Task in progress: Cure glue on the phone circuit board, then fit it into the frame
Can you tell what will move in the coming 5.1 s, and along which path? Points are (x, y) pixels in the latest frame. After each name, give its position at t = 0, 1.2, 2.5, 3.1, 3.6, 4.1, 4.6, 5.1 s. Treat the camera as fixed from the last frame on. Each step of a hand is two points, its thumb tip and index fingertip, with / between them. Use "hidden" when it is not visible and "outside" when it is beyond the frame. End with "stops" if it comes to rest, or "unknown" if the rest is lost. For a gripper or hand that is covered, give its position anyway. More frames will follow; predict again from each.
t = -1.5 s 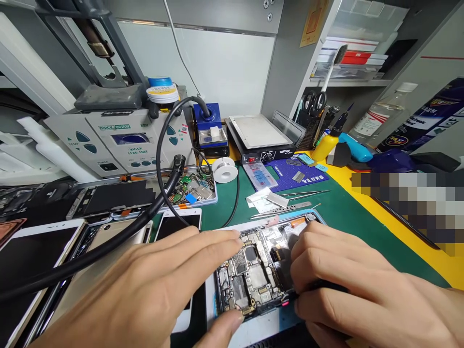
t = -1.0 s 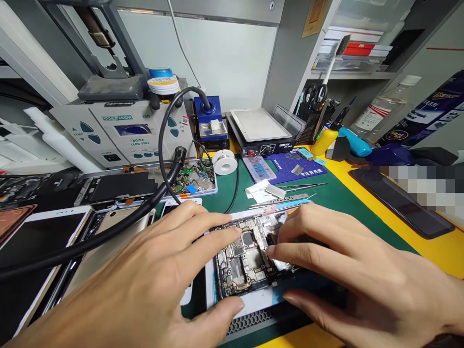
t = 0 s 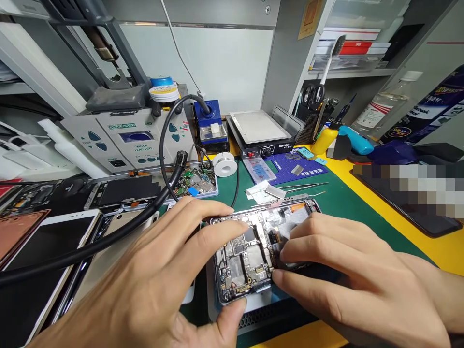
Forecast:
left hand: (211, 283)/(248, 230) (213, 272)/(241, 219) (227, 279)/(239, 235) (233, 251)/(237, 226) (233, 253)/(235, 228) (235, 251)/(241, 227) (237, 254)/(248, 224) (228, 300)/(236, 228)
right hand: (299, 289)/(276, 281) (288, 274)/(274, 266) (312, 296)/(308, 303) (311, 297)/(305, 301) (309, 289)/(301, 296) (302, 287)/(299, 294) (286, 268)/(271, 262) (259, 246)/(276, 261)

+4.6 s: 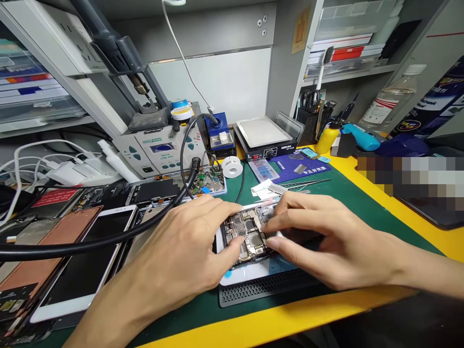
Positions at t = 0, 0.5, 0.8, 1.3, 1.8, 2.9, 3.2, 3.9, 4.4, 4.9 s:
phone circuit board: (245, 236) (241, 239) (238, 240) (244, 231) (242, 212) (248, 223) (248, 224) (248, 226) (243, 219) (240, 214)
left hand: (240, 234)/(248, 211) (232, 268)/(239, 214) (232, 267)/(234, 219) (229, 242)/(240, 218) (231, 217)/(231, 228) (234, 232)/(231, 192) (234, 233)/(233, 189) (231, 239)/(236, 196) unknown
right hand: (277, 242)/(265, 239) (257, 228)/(271, 240) (256, 230)/(264, 236) (263, 227)/(259, 231) (267, 183)/(269, 204) (267, 196)/(266, 213) (267, 191)/(275, 209) (267, 196)/(272, 214) (293, 251)/(262, 242) (294, 261)/(303, 265)

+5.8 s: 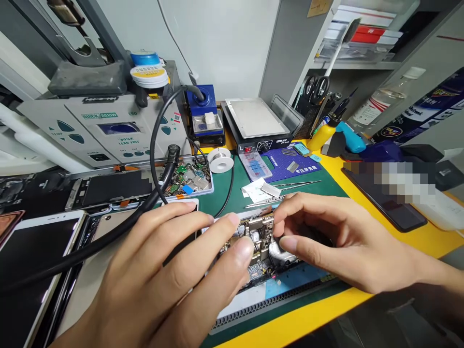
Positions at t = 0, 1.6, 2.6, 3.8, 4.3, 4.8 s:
phone circuit board: (254, 237) (253, 231) (253, 236) (246, 243) (245, 247) (244, 250)
right hand: (279, 242)/(274, 234) (270, 237)/(273, 235) (272, 246)/(273, 232) (287, 263)/(277, 239) (298, 285)/(283, 282) (309, 294)/(291, 287)

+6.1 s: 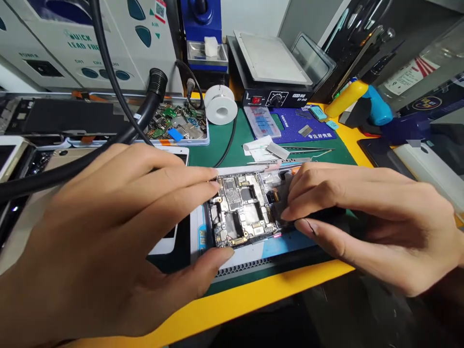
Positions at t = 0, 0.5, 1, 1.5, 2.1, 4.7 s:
phone circuit board: (241, 207) (244, 206) (247, 215) (250, 219) (252, 217) (248, 203)
left hand: (209, 244)/(222, 192) (204, 238)/(218, 188) (209, 230)/(219, 187) (217, 237)/(225, 200) (209, 234)/(225, 203) unknown
right hand: (310, 233)/(288, 228) (307, 230)/(297, 236) (295, 233)/(298, 235) (295, 240)/(299, 239) (296, 243)/(296, 238) (298, 235)/(300, 228)

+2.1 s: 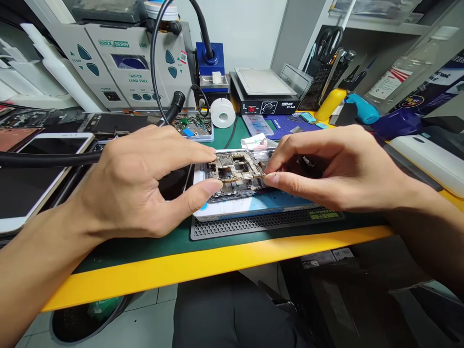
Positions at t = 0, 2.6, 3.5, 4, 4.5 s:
phone circuit board: (236, 168) (238, 170) (236, 155) (235, 139) (232, 148)
right hand: (269, 183)/(273, 186) (278, 191)/(275, 177) (282, 181)/(276, 183) (265, 148)/(260, 143) (260, 131)/(261, 139)

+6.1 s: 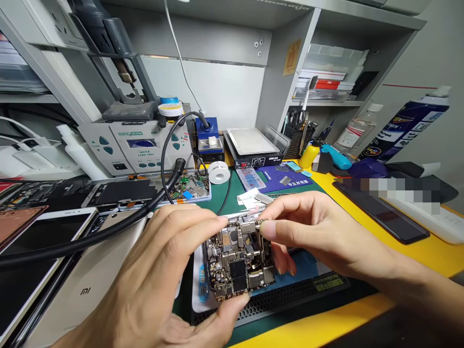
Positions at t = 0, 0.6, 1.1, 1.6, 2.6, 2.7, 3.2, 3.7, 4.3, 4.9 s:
phone circuit board: (239, 257) (244, 223) (240, 234) (239, 237) (212, 212) (208, 209) (210, 220) (206, 227) (211, 231) (240, 209)
left hand: (224, 272)/(227, 225) (213, 260)/(209, 204) (184, 237)/(218, 222) (190, 220)/(214, 219) unknown
right hand: (259, 239)/(262, 239) (269, 225)/(263, 218) (272, 237)/(251, 219) (268, 236)/(249, 221) (270, 262)/(276, 268) (265, 257)/(271, 263) (231, 218)/(229, 202) (220, 213)/(226, 213) (225, 216)/(231, 218) (260, 208)/(257, 201)

